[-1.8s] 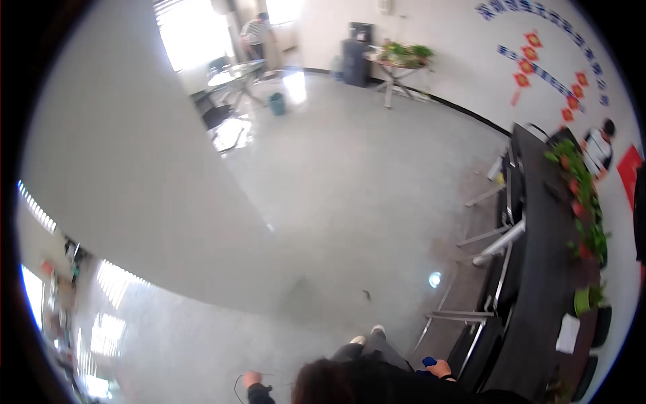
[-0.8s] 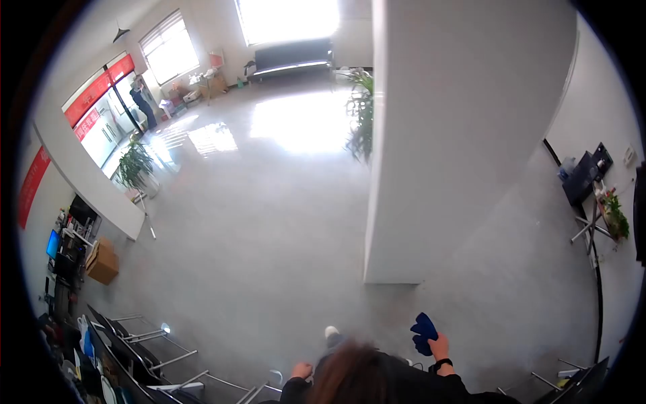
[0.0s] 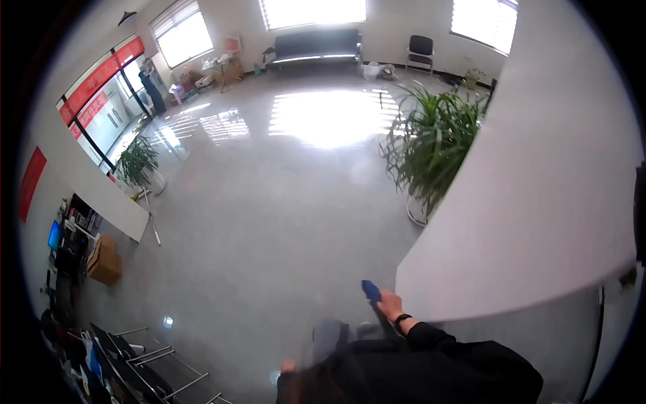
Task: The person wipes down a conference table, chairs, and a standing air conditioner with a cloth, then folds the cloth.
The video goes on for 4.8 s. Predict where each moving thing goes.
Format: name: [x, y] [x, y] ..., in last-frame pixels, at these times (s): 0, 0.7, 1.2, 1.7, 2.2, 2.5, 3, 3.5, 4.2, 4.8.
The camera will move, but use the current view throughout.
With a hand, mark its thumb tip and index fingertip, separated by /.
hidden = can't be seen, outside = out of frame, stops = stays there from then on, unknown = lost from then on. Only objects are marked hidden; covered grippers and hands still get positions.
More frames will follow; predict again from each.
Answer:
blue cleaning cloth: [372, 294] [323, 162] [332, 103] [317, 66] [352, 49] [363, 45] [374, 39] [412, 36] [443, 39] [483, 53]
left hand: [297, 354]/[294, 353] [268, 220]/[269, 223] [313, 108]/[314, 113] [304, 81]/[309, 85] [350, 47]/[352, 47] [363, 44]/[364, 46] [375, 40]/[375, 42] [411, 35]/[415, 34] [439, 41]/[438, 41] [481, 47]/[481, 48]
right hand: [378, 300]/[380, 294] [325, 159]/[329, 155] [329, 101]/[334, 100] [317, 65]/[318, 64] [351, 51]/[355, 51] [372, 45]/[375, 42] [374, 37]/[374, 38] [413, 38]/[414, 38] [446, 37]/[447, 37] [487, 57]/[487, 58]

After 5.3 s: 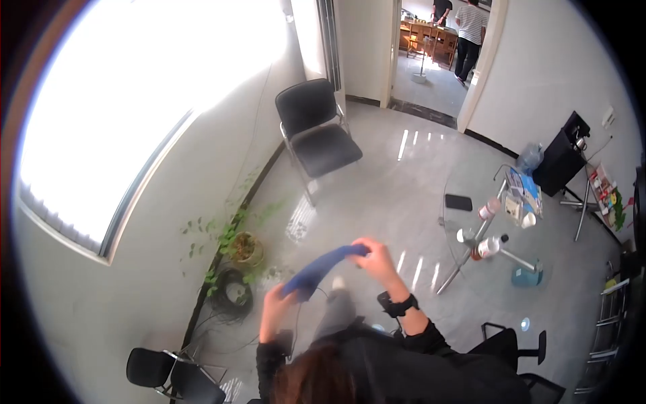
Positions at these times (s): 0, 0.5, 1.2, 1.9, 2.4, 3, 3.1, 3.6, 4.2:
blue cleaning cloth: [319, 270] [370, 155] [334, 103] [334, 113] [322, 132] [332, 138] [322, 143] [321, 141] [305, 138]
left hand: [297, 289]/[293, 289] [354, 141]/[350, 144] [323, 112]/[321, 115] [330, 127]/[331, 132] [317, 138]/[309, 139] [337, 144]/[329, 147] [326, 147]/[318, 150] [324, 143]/[317, 145] [302, 139]/[295, 138]
right hand: [351, 250]/[356, 243] [391, 159]/[395, 160] [345, 92]/[346, 91] [332, 99]/[329, 99] [312, 133]/[306, 132] [329, 140]/[321, 140] [320, 144]/[311, 145] [322, 139]/[314, 138] [301, 138]/[294, 135]

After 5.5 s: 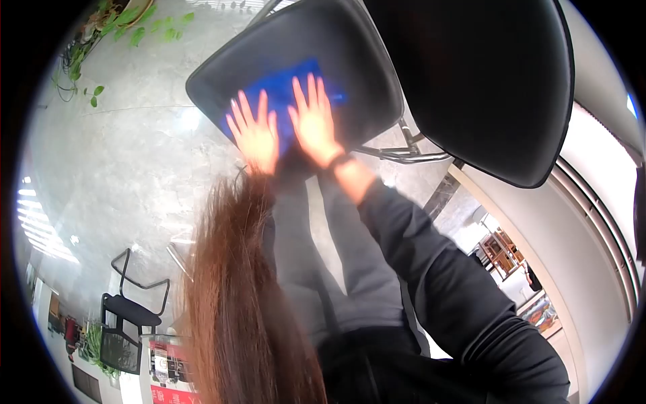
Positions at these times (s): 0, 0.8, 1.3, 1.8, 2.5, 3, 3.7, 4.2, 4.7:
blue cleaning cloth: [283, 103] [221, 67] [302, 160] [302, 70] [345, 152] [561, 195] [562, 156] hidden [548, 155]
left hand: [274, 108]/[264, 87] [205, 75]/[190, 60] [301, 175]/[286, 159] [296, 65]/[296, 40] [329, 175]/[329, 158] [538, 193]/[536, 188] unknown
right hand: [289, 105]/[296, 76] [215, 67]/[214, 40] [309, 170]/[305, 148] [312, 62]/[321, 31] [361, 156]/[364, 143] [556, 205]/[577, 197] [575, 149]/[587, 139] unknown

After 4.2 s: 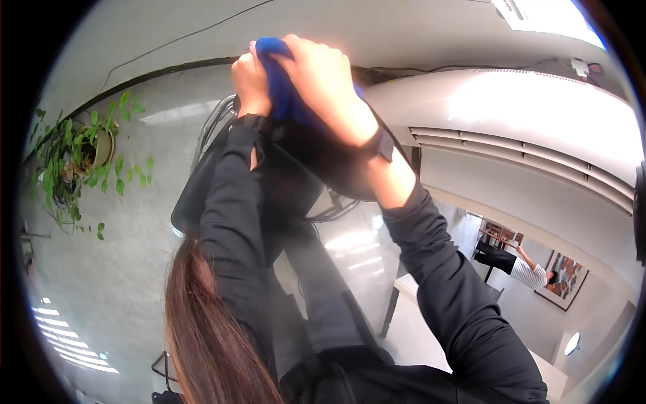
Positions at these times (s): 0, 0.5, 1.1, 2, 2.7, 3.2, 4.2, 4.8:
blue cleaning cloth: [288, 86] [397, 175] [311, 92] [397, 168] [445, 240] [409, 348] [521, 256] [609, 219]
left hand: [256, 37]/[263, 57] [263, 38]/[271, 46] [267, 42]/[274, 52] [397, 206]/[388, 181] [435, 270]/[438, 259] [405, 359]/[405, 349] [519, 259]/[528, 245] [594, 221]/[590, 212]
right hand: [275, 55]/[288, 50] [409, 169]/[413, 158] [285, 64]/[307, 55] [411, 182]/[421, 167] [440, 247]/[446, 230] [416, 346]/[413, 337] [526, 254]/[524, 240] [620, 223]/[623, 227]

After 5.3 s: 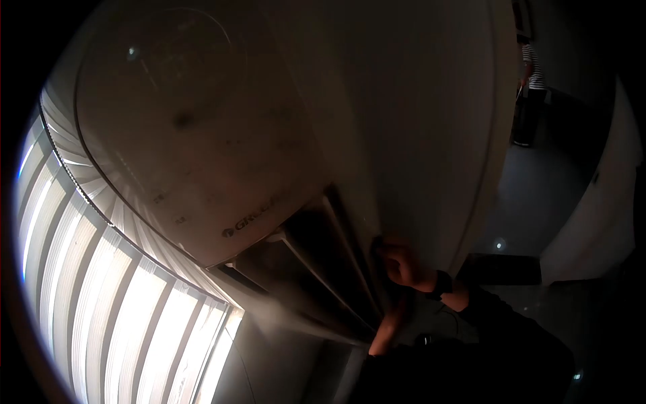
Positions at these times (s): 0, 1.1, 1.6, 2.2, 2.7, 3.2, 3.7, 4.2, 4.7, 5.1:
blue cleaning cloth: [386, 273] [390, 206] [387, 322] [244, 333] [290, 336] [288, 327] [264, 312] [311, 344] [266, 323] [300, 339]
left hand: [405, 308]/[402, 296] [394, 260]/[401, 252] [381, 342]/[380, 339] [211, 340]/[204, 319] [282, 334]/[260, 328] [296, 329]/[268, 329] [276, 331]/[242, 317] [303, 338]/[286, 337] [265, 327]/[240, 320] [306, 339]/[285, 338]
right hand: [379, 255]/[375, 248] [392, 164]/[388, 148] [394, 289]/[391, 280] [283, 363]/[268, 352] [337, 357]/[323, 350] [329, 352]/[320, 341] [317, 354]/[304, 346] [337, 356]/[326, 350] [315, 347]/[302, 339] [338, 358]/[326, 354]

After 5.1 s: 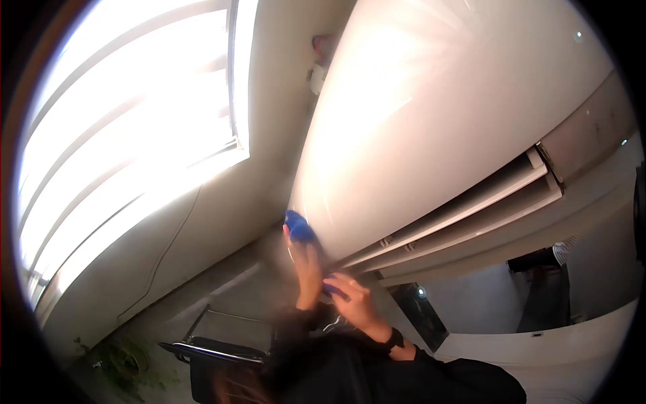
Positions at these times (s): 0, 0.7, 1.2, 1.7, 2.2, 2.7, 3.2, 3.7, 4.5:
blue cleaning cloth: [306, 240] [345, 272] [439, 259] [467, 241] [373, 276] [392, 219] [336, 250] [539, 80] [620, 145]
left hand: [308, 243]/[284, 225] [341, 262]/[307, 249] [414, 241]/[407, 247] [449, 210]/[454, 210] [364, 267]/[368, 263] [356, 179]/[315, 131] [313, 203]/[294, 176] outside unknown
right hand: [333, 289]/[328, 277] [377, 298]/[376, 290] [470, 255]/[491, 243] [479, 244]/[499, 232] [397, 283]/[402, 273] [420, 284]/[429, 287] [347, 295]/[341, 290] unknown

